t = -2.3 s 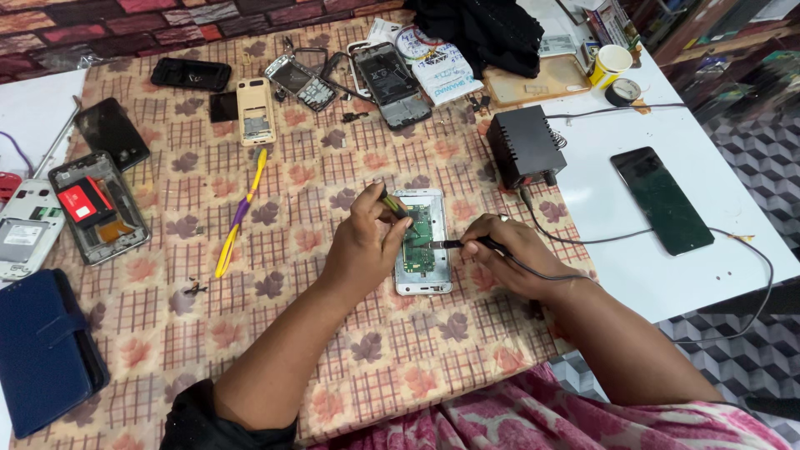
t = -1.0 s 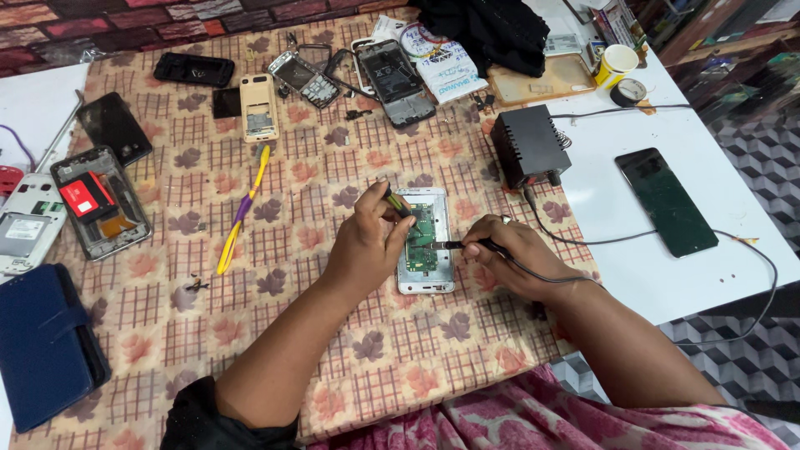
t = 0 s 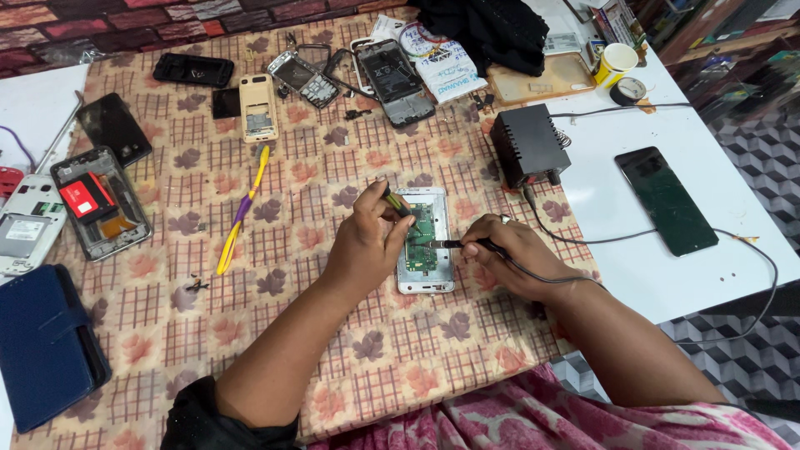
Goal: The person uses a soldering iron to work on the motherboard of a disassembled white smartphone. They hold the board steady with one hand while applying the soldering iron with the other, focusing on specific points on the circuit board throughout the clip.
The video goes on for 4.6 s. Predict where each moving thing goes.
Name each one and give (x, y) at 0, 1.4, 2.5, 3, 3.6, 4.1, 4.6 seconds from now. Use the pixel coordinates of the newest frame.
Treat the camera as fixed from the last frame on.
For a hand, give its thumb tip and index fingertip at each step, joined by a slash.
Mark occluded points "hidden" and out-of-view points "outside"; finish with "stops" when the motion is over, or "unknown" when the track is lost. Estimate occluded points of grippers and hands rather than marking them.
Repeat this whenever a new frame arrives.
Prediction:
black corded soldering iron: (474, 243) (473, 242) (474, 249) (472, 248) (458, 241) (469, 231) (470, 240)
left hand: (409, 222)/(380, 184) (408, 221)/(380, 183) (408, 227)/(379, 189) (407, 225)/(380, 188) (410, 229)/(382, 191) (406, 230)/(375, 191) (402, 230)/(373, 198)
right hand: (469, 250)/(469, 242) (469, 249)/(470, 240) (474, 258)/(468, 253) (469, 258)/(468, 245) (453, 258)/(452, 241) (469, 243)/(470, 226) (468, 252)/(468, 236)

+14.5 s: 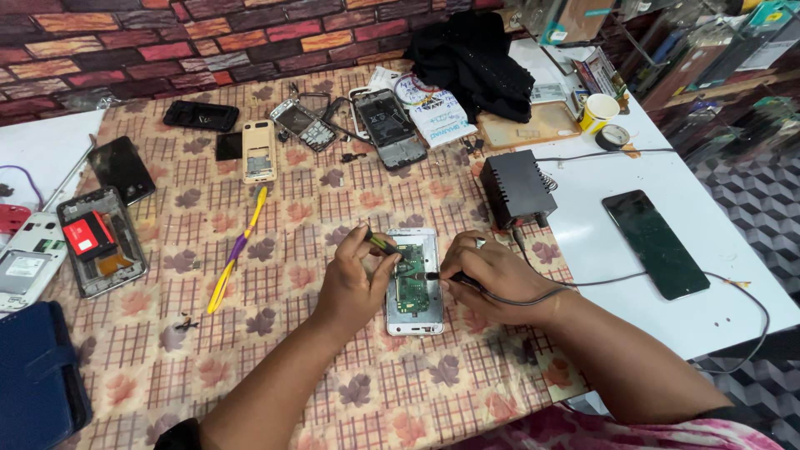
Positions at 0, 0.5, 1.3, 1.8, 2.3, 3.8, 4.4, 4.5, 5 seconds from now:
left hand: (394, 262)/(365, 226) (394, 261)/(365, 227) (395, 262)/(365, 227) (394, 264)/(367, 228) (396, 262)/(373, 228) (400, 264)/(377, 238) stops

